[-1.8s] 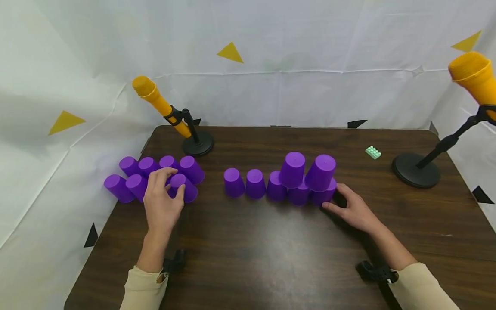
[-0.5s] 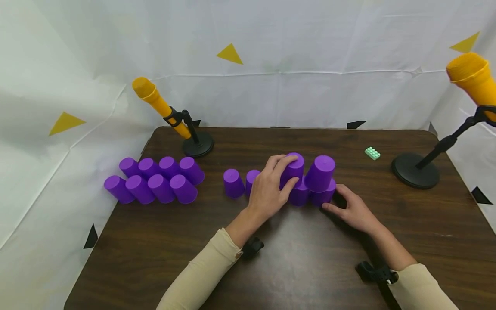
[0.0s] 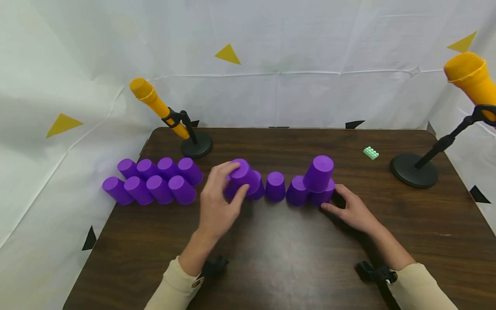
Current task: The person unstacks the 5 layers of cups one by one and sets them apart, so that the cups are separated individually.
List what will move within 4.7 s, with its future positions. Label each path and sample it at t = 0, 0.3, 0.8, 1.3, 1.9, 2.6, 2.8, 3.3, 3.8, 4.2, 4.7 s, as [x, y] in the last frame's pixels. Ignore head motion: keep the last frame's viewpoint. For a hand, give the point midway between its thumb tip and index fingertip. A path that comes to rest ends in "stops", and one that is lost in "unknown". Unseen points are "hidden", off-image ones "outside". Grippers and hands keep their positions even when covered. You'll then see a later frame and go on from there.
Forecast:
purple plastic cup: [243, 177] [156, 196] [107, 211] stops
purple plastic cup: [319, 173] [319, 173] [319, 173] [319, 173] [319, 173] [319, 173] [322, 173] [319, 173] [220, 186] [136, 208] [130, 210]
left hand: [245, 174] [160, 192] [111, 204] [110, 205] [120, 187] [311, 178] [322, 172] [319, 170] [221, 184] [141, 201] [135, 204]

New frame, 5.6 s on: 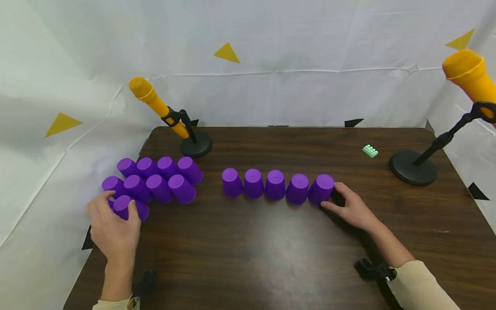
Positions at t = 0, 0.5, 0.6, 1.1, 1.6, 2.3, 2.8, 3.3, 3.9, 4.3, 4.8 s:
purple plastic cup: [233, 182] [233, 182] [233, 182] [232, 181] [215, 193] [153, 208] stops
purple plastic cup: [253, 183] [253, 183] [253, 183] [253, 183] [253, 183] [253, 183] [253, 183] [253, 183] [253, 183] [256, 183] [232, 193]
left hand: [133, 194] [221, 184] [226, 182] [235, 177] [216, 186] [157, 201] [155, 200] [163, 192] [253, 181] [260, 177] [234, 185]

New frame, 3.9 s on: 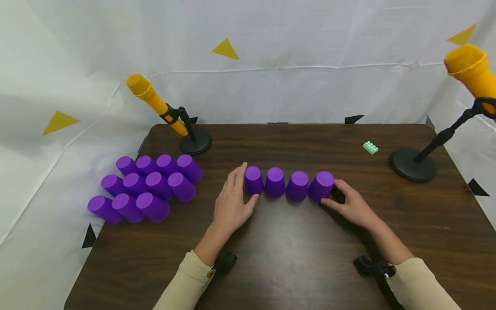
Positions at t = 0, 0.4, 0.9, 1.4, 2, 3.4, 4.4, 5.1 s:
purple plastic cup: [254, 181] [256, 180] [232, 191] [182, 206] [178, 207] [173, 206] stops
purple plastic cup: [275, 183] [275, 183] [275, 183] [275, 183] [275, 183] [275, 181] [208, 182] [204, 182]
left hand: [253, 179] [260, 174] [234, 183] [186, 198] [179, 199] [278, 176] [211, 175] [209, 172]

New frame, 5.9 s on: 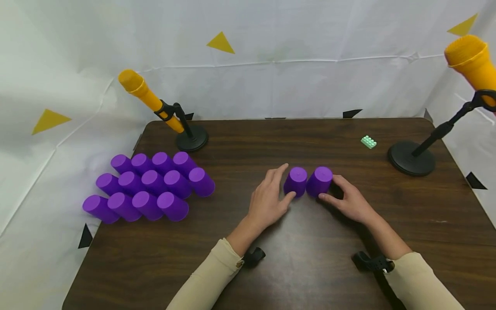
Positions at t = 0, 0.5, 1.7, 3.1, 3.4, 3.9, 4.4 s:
purple plastic cup: [295, 182] [296, 181] [207, 202] [199, 203] stops
purple plastic cup: [319, 182] [319, 182] [319, 182] [294, 179] [259, 177] [220, 161] [211, 161]
left hand: [291, 178] [298, 175] [210, 196] [200, 196] stops
right hand: [319, 185] [320, 185] [319, 185] [296, 183] [263, 179] [227, 163] [218, 162]

